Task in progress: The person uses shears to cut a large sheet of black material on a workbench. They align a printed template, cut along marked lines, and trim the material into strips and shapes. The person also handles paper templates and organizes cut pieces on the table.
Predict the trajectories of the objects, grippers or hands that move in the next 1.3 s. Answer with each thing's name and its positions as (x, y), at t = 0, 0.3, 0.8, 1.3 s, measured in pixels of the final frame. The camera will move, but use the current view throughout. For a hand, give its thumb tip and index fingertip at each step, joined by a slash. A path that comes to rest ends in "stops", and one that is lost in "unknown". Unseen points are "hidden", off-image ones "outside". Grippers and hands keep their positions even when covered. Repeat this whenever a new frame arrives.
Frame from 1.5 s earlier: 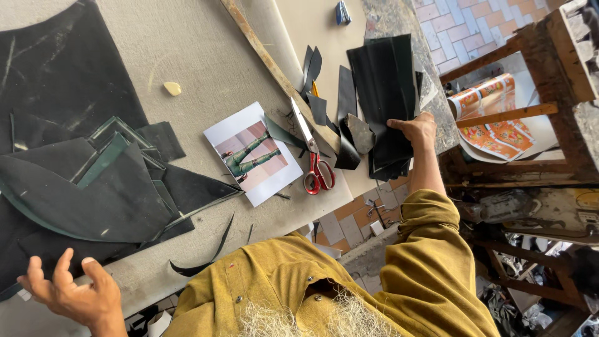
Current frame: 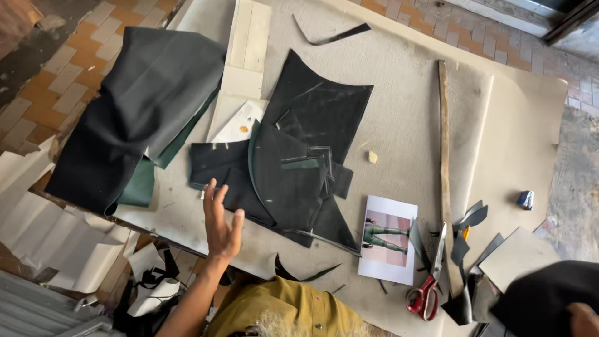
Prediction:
stack of black and dark green leather strips: (550, 298) (498, 247) (267, 194) (272, 194)
left hand: (231, 206)/(220, 183) (152, 194)/(186, 169) (213, 182)/(245, 169) (251, 185)/(240, 174)
right hand: (560, 292)/(563, 284) (523, 251)/(529, 241) (286, 244)/(294, 199) (467, 298)/(470, 290)

